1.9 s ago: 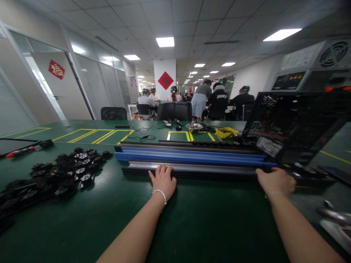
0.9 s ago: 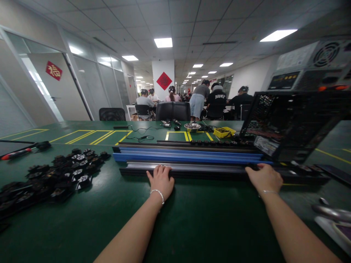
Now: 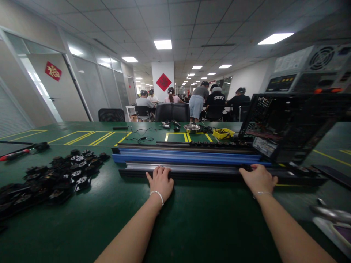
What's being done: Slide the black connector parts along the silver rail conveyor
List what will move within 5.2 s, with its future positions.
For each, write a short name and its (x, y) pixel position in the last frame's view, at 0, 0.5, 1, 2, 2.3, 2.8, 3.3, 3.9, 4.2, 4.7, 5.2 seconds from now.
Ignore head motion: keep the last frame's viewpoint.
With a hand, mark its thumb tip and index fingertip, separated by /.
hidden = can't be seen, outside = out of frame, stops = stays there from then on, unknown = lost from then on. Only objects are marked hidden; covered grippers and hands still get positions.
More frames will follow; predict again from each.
black plastic connector: (247, 168) (244, 168) (240, 168) (236, 168) (233, 167) (232, 168) (229, 168) (228, 168) (227, 168) (223, 167) (221, 168)
right hand: (241, 167)/(250, 168) (238, 168)/(247, 167) (235, 168)/(243, 166) (230, 168)/(237, 167) (229, 168)/(235, 167) (226, 168)/(233, 167) (223, 169)/(231, 167) (223, 168)/(229, 167) (222, 168)/(229, 167) (219, 169)/(225, 166) (217, 169)/(223, 166)

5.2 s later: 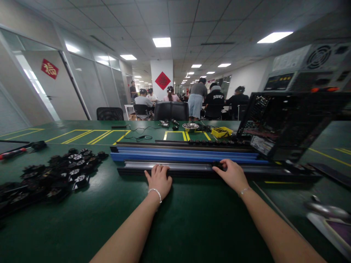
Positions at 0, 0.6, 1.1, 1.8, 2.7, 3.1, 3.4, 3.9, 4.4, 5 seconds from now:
black plastic connector: (219, 166) (214, 166) (211, 166) (208, 166) (204, 166) (202, 166) (200, 166) (198, 166) stops
right hand: (215, 167)/(220, 164) (213, 168)/(216, 164) (211, 168)/(214, 164) (210, 169)/(211, 164) (206, 170)/(206, 163) (205, 171)/(204, 163) (203, 172)/(202, 163) (201, 174)/(201, 162) stops

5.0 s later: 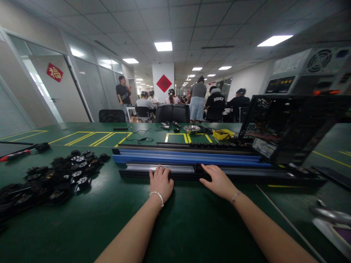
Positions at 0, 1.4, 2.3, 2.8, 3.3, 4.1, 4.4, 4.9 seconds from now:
black plastic connector: (198, 168) (192, 168) (189, 167) (184, 168) (179, 168) (174, 167) stops
right hand: (201, 178)/(201, 165) (197, 182)/(196, 166) (194, 177)/(192, 167) (190, 182)/(187, 168) (190, 183)/(184, 168) (189, 182)/(180, 170) (189, 179)/(187, 169) (189, 179)/(188, 172)

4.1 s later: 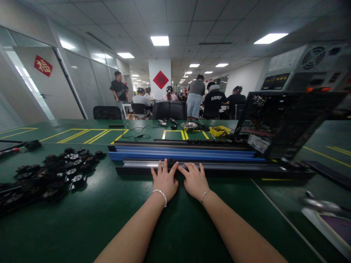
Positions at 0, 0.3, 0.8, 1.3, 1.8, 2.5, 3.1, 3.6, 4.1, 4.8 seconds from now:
black plastic connector: (172, 164) (171, 164) (170, 163) (167, 163) (165, 163) (162, 163) (160, 163) (158, 162) (154, 163) (149, 163)
left hand: (175, 180)/(177, 163) (175, 180)/(177, 163) (174, 178)/(176, 164) (171, 176)/(173, 164) (170, 175)/(170, 164) (166, 173)/(168, 164) (165, 172)/(167, 164) (165, 170)/(164, 163) (160, 168)/(160, 163) (155, 166)/(155, 163)
right hand: (187, 178)/(177, 166) (187, 175)/(184, 165) (186, 175)/(185, 168) unknown

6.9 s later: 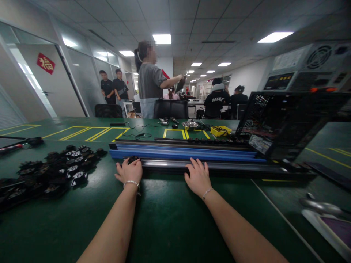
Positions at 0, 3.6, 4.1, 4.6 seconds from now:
black plastic connector: (133, 160) hidden hidden (90, 174)

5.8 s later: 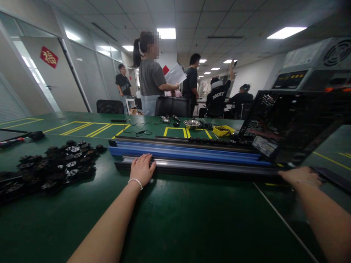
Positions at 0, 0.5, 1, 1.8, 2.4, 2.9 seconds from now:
right hand: (277, 168)/(305, 169) (277, 169)/(304, 168) (281, 167)/(298, 166) (276, 170)/(289, 170) (273, 170)/(284, 171) (269, 169)/(281, 171)

